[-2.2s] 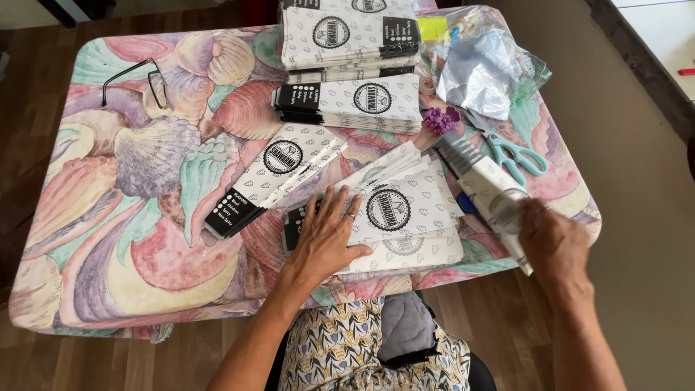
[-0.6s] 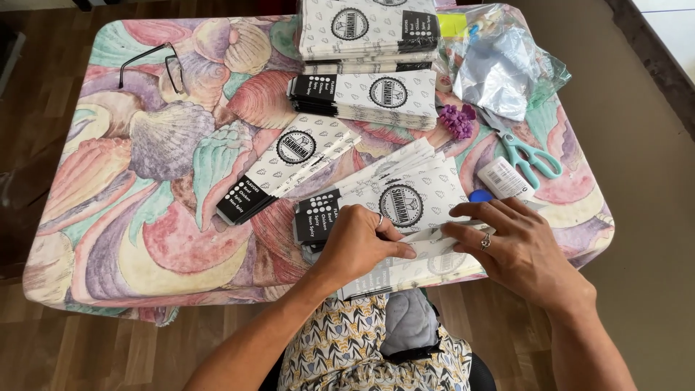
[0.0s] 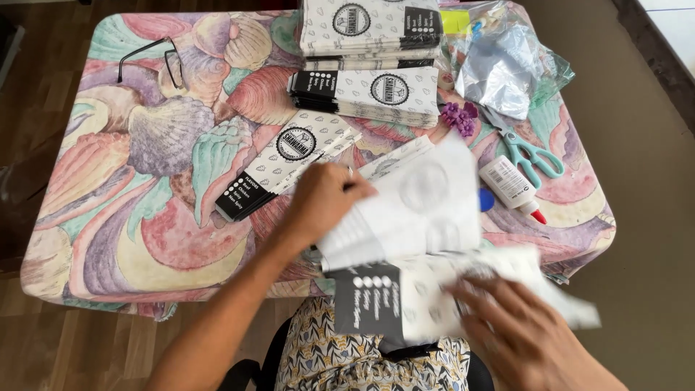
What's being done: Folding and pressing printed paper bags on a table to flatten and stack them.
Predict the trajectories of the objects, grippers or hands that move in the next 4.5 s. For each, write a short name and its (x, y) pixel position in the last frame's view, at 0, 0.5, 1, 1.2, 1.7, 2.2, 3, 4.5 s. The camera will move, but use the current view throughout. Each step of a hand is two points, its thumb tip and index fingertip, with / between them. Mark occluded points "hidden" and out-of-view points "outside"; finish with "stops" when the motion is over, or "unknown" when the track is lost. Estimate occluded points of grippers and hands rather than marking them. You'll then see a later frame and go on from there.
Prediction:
bunch of folded printed paper bags: (445, 295) (463, 348) (438, 320) (443, 294) (509, 182) (518, 192) (518, 192) (501, 283)
printed white and black paper bag: (402, 206) (382, 183) (387, 193) (385, 196) (384, 194) (388, 198) (390, 206) (380, 196)
left hand: (371, 190)/(369, 190) (361, 191)/(366, 189) (370, 221)/(371, 222) (362, 226)/(381, 215) (376, 213)/(372, 217) (363, 217)/(359, 198) (337, 238)/(296, 194) (467, 265)/(456, 253)
right hand: (464, 335)/(465, 323) (488, 380)/(492, 347) (469, 316)/(470, 320) (467, 302)/(469, 298) (536, 175)/(536, 174) (385, 248)/(386, 225) (445, 245)/(447, 224) (565, 247)/(532, 243)

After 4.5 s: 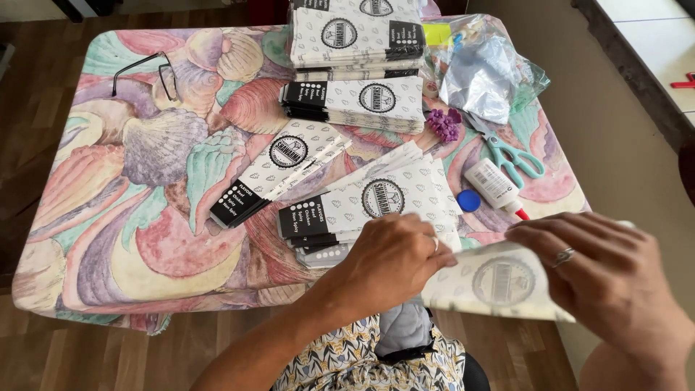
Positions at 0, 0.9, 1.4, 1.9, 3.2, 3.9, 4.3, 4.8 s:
bunch of folded printed paper bags: (483, 280) (416, 284) (453, 356) (431, 314) (411, 278) (429, 286) (415, 295) (413, 297)
printed white and black paper bag: hidden (396, 222) (367, 188) (371, 199) (368, 208) (376, 210) stops
left hand: (450, 264)/(440, 254) (386, 216)/(382, 218) (355, 186)/(352, 183) (376, 219)/(376, 194) (377, 227)/(371, 185) (413, 284)/(406, 278) (414, 284)/(411, 278) (417, 295)/(404, 285)
right hand: (539, 243)/(509, 240) (452, 300)/(450, 283) (473, 381)/(470, 342) (447, 319)/(464, 326) (445, 264)/(457, 256) (435, 282)/(435, 272) (433, 286)/(432, 273) (429, 288)/(431, 277)

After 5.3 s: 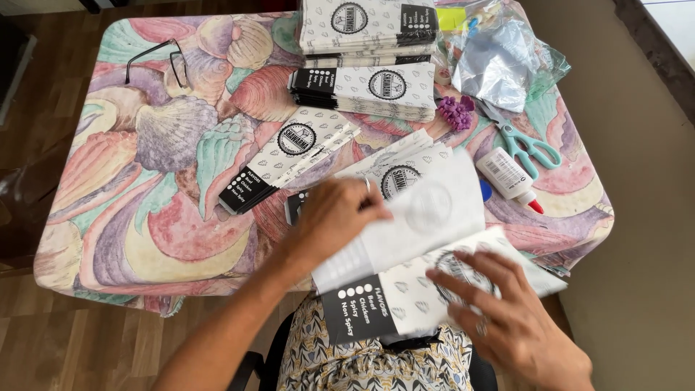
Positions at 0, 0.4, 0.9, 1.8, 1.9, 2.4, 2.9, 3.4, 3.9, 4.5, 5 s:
bunch of folded printed paper bags: (429, 293) (437, 369) (426, 324) (408, 265) (410, 268) (412, 271) (427, 272) (420, 281) (425, 311) (532, 167) (506, 171)
printed white and black paper bag: (404, 219) (382, 173) (382, 184) (380, 190) (379, 190) (379, 192) (383, 193) (383, 193) hidden hidden hidden
printed white and black paper bag: hidden hidden hidden hidden hidden hidden hidden hidden (386, 204) (381, 186) (387, 192)
left hand: (390, 216)/(381, 211) (362, 163)/(359, 156) (384, 195)/(372, 184) (384, 210)/(383, 173) (381, 208)/(378, 171) (346, 228)/(324, 177) (393, 264)/(386, 285) (419, 284)/(412, 275) (368, 171)/(358, 173) (381, 220)/(373, 197) (396, 224)/(372, 193)
right hand: (450, 318)/(456, 318) (457, 376)/(462, 360) (444, 326)/(449, 328) (437, 251)/(449, 240) (438, 252)/(450, 242) (443, 253)/(457, 247) (430, 275)/(449, 274) (434, 276)/(431, 262) (474, 358)/(471, 355) (593, 151)/(590, 157) (444, 211)/(435, 221)

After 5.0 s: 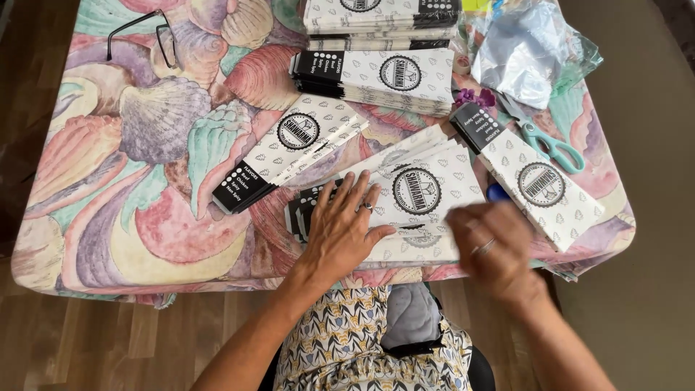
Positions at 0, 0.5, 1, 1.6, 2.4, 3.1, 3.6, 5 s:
left hand: (399, 228)/(375, 191) (393, 227)/(385, 189) (390, 229)/(383, 184) (354, 233)/(320, 187) (381, 246)/(362, 237) (348, 243)/(298, 210) (378, 253)/(356, 174) (367, 239)/(368, 172)
right hand: (453, 217)/(443, 227) (394, 250)/(390, 233) (455, 235)/(459, 221) (444, 233)/(453, 230) (446, 224)/(442, 199) (440, 234)/(455, 221) (432, 239)/(422, 158) (428, 240)/(392, 162)

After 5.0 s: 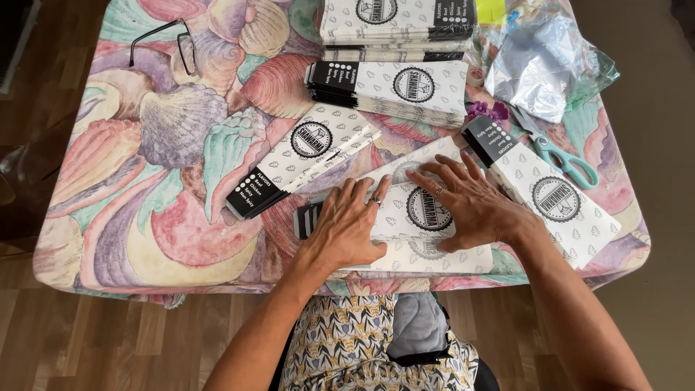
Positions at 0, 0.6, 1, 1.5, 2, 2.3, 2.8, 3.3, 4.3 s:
bunch of folded printed paper bags: (542, 189) (542, 189) (542, 189) (542, 189) (542, 189) (542, 189) (542, 181) (575, 232) (440, 279)
left hand: (381, 249)/(384, 182) (391, 215)/(386, 189) (365, 222)/(350, 186) (360, 235)/(329, 183) (392, 218)/(383, 186) (402, 232)/(380, 183) (409, 243)/(390, 192) (502, 230)/(515, 180) (409, 211)/(405, 213)
right hand: (442, 252)/(408, 173) (394, 229)/(389, 186) (415, 225)/(416, 181) (383, 244)/(389, 190) (397, 227)/(393, 185) (418, 226)/(434, 173) (546, 194)/(541, 196) (623, 219)/(605, 211) (456, 288)/(468, 280)

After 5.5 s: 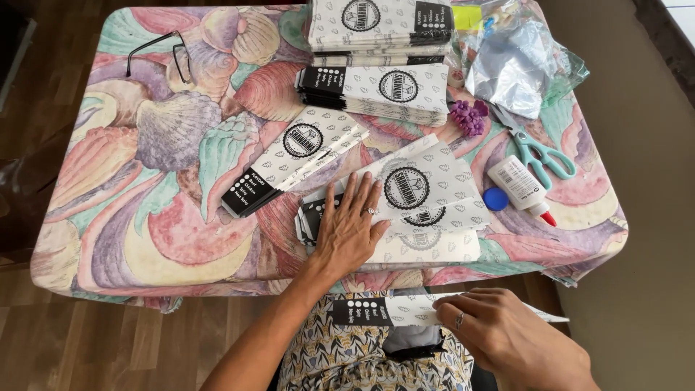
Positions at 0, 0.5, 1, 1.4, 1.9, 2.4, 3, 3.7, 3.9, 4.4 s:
bunch of folded printed paper bags: (426, 311) (441, 294) (504, 329) (450, 298) (422, 303) (445, 364) (427, 319) (427, 289) (423, 300) (425, 312)
printed white and black paper bag: hidden hidden hidden hidden (430, 279) (388, 188) (395, 200) (401, 200) stops
printed white and black paper bag: hidden hidden hidden hidden hidden hidden hidden hidden (428, 281) (436, 256)
left hand: (388, 221)/(378, 180) (398, 231)/(380, 183) (435, 278)/(420, 218) (426, 294)/(421, 282) (421, 282)/(408, 277) (360, 180)/(357, 173) (385, 237)/(379, 218) (412, 289)/(411, 281) (419, 297)/(409, 286) (409, 271)/(405, 259)
right hand: (445, 317)/(450, 328) (458, 286)/(430, 230) (504, 295)/(467, 255) (463, 292)/(442, 255) (443, 291)/(438, 263) outside/(474, 371) (441, 324)/(460, 327) (434, 294)/(432, 275) (442, 298)/(439, 281) (450, 315)/(438, 274)

